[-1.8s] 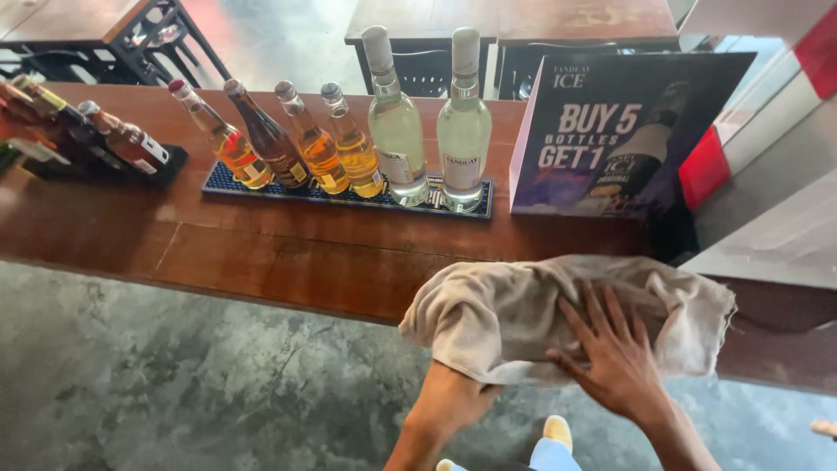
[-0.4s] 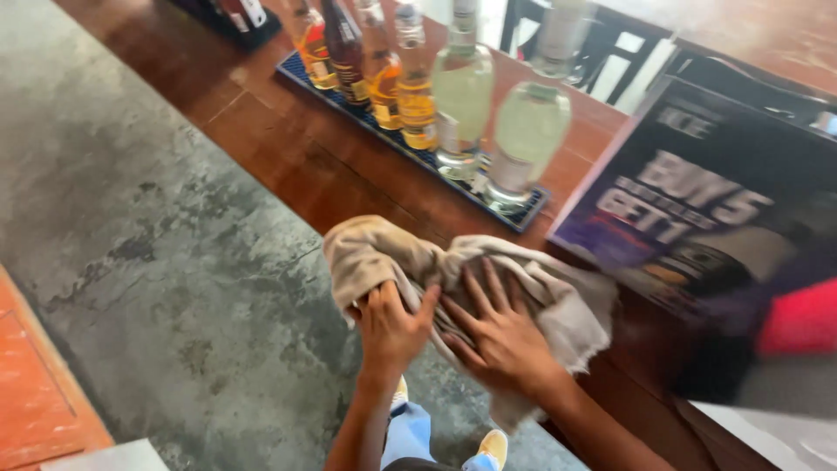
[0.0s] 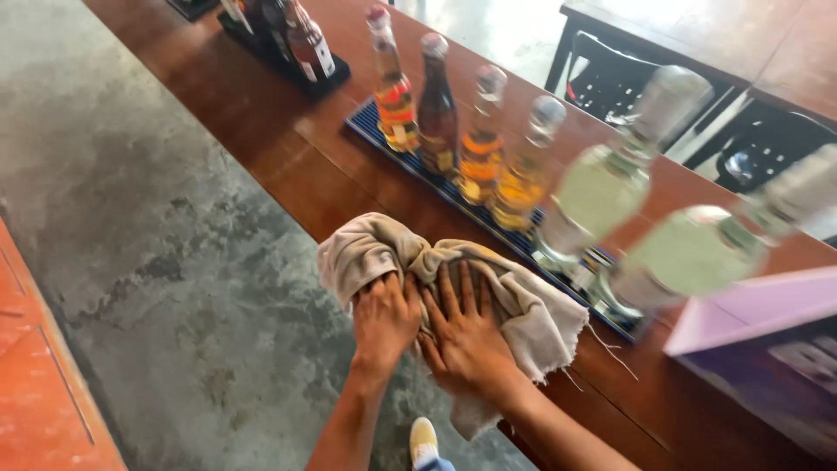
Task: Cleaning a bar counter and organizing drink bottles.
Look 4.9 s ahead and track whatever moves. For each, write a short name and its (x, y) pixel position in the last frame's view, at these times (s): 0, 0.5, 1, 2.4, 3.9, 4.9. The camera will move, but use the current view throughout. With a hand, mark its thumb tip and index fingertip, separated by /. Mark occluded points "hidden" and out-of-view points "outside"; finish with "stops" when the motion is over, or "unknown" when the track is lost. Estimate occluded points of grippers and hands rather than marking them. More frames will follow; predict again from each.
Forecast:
beige cleaning cloth: (451, 301) (373, 221) (406, 233) (477, 301) (225, 133) (227, 106)
left hand: (410, 276)/(396, 272) (360, 188)/(316, 173) (401, 219)/(366, 183) (415, 310)/(355, 295) (193, 124)/(156, 114) (195, 91)/(164, 83)
right hand: (419, 337)/(423, 280) (353, 237)/(361, 183) (402, 269)/(414, 225) (462, 361)/(453, 307) (188, 170)/(169, 113) (200, 140)/(186, 90)

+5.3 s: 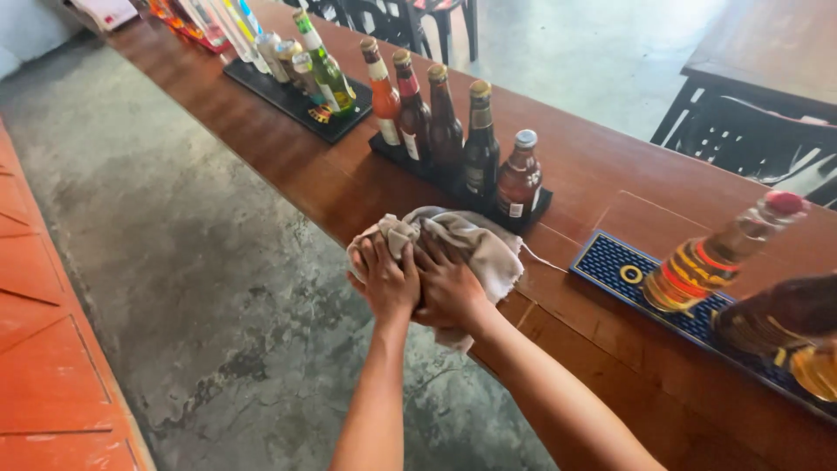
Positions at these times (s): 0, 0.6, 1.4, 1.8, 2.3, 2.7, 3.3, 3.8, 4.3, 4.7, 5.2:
beige cleaning cloth: (442, 259) outside outside outside (549, 384) (457, 333) (405, 279) (346, 224) (341, 209) (363, 246) (459, 296)
left hand: (409, 246)/(376, 233) outside/(589, 454) outside (575, 467)/(540, 405) (490, 367)/(454, 323) (404, 303)/(360, 273) (344, 245)/(295, 230) (297, 203)/(260, 188) (298, 194)/(269, 178) (339, 228)/(308, 208) (436, 277)/(410, 251)
right hand: (409, 317)/(403, 250) outside outside outside (510, 446)/(499, 388) (432, 379)/(423, 328) (381, 293)/(380, 254) (322, 227)/(321, 193) (319, 220)/(320, 192) (347, 269)/(348, 237) (452, 342)/(456, 298)

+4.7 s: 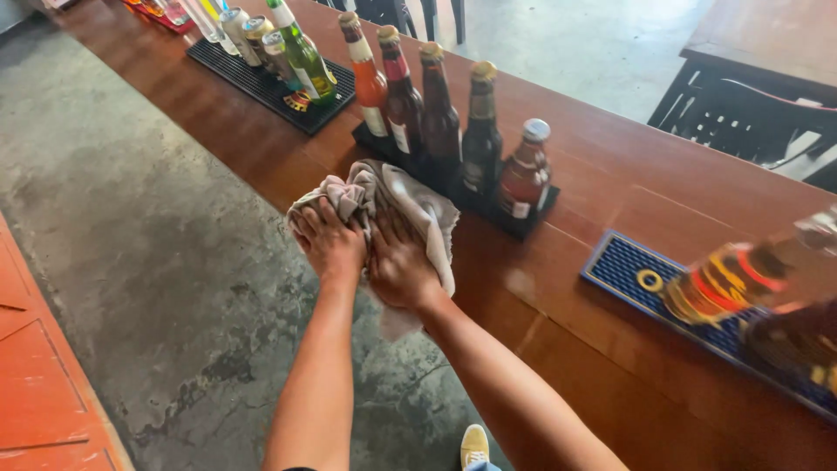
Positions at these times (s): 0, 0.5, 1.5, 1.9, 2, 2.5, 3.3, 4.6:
beige cleaning cloth: (382, 229) (490, 267) (525, 281) (569, 276) (571, 274) (576, 298) (593, 342) outside
left hand: (352, 214)/(319, 196) (461, 252)/(432, 228) (497, 263)/(453, 231) (500, 227)/(444, 210) (504, 228)/(449, 212) (507, 245)/(457, 224) (555, 337)/(527, 294) outside
right hand: (372, 252)/(369, 219) (491, 313)/(491, 267) (512, 326)/(515, 278) (519, 295)/(530, 245) (521, 293)/(532, 242) (522, 301)/(531, 254) (557, 405)/(580, 358) outside

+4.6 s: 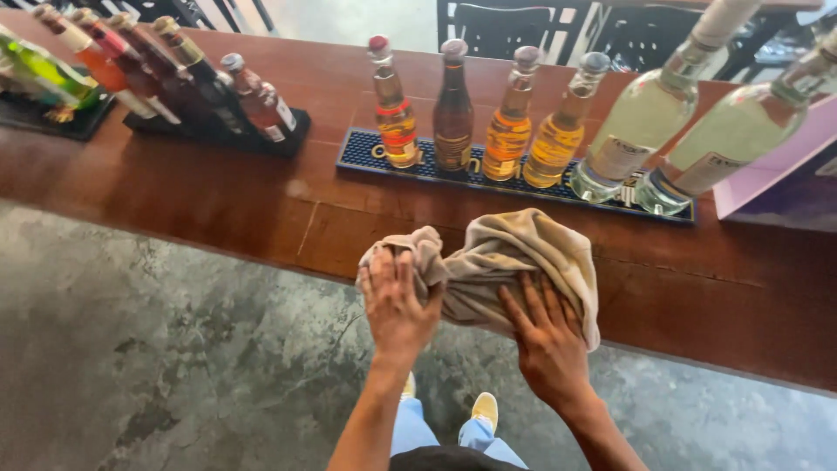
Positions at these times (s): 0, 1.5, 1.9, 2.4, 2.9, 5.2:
beige cleaning cloth: (490, 275) outside outside outside outside outside
left hand: (445, 279)/(410, 252) outside outside outside outside outside
right hand: (518, 322)/(505, 283) outside outside outside outside unknown

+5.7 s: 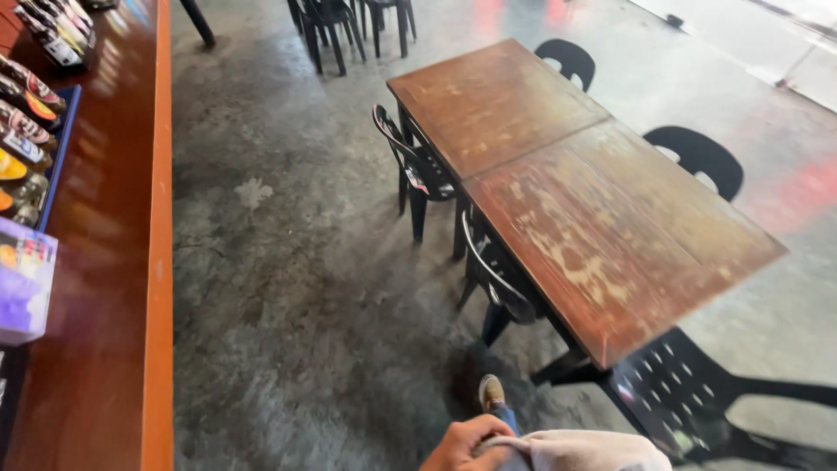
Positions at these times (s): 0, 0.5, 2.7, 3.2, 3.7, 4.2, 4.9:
beige cleaning cloth: (582, 453) (475, 238) (376, 79) (398, 48) (447, 137) (513, 246) (513, 246)
left hand: (511, 451)/(513, 441) (397, 238)/(393, 229) (361, 75)/(371, 76) (387, 39)/(409, 38) (366, 145)/(365, 144) (280, 60)/(273, 63) (152, 24)/(134, 24)

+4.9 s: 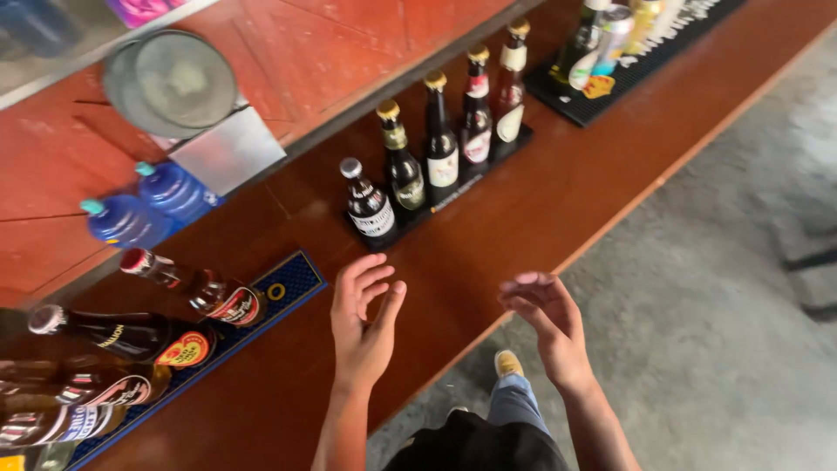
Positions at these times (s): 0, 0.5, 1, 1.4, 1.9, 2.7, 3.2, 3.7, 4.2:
stubby brown bottle with silver cap: (369, 208) (369, 208) (288, 248) (296, 237) (9, 452) outside outside outside outside
dark longneck bottle with gold cap and olive label: (403, 166) (403, 166) (327, 214) (352, 196) (220, 368) outside hidden hidden hidden
left hand: (404, 285)/(387, 256) (332, 264)/(270, 245) (320, 257)/(274, 238) (323, 243)/(276, 222) (111, 428)/outside outside outside outside outside
right hand: (522, 303)/(519, 282) (369, 261)/(372, 206) (297, 221)/(309, 181) (314, 196)/(326, 169) (160, 404)/(153, 357) unknown

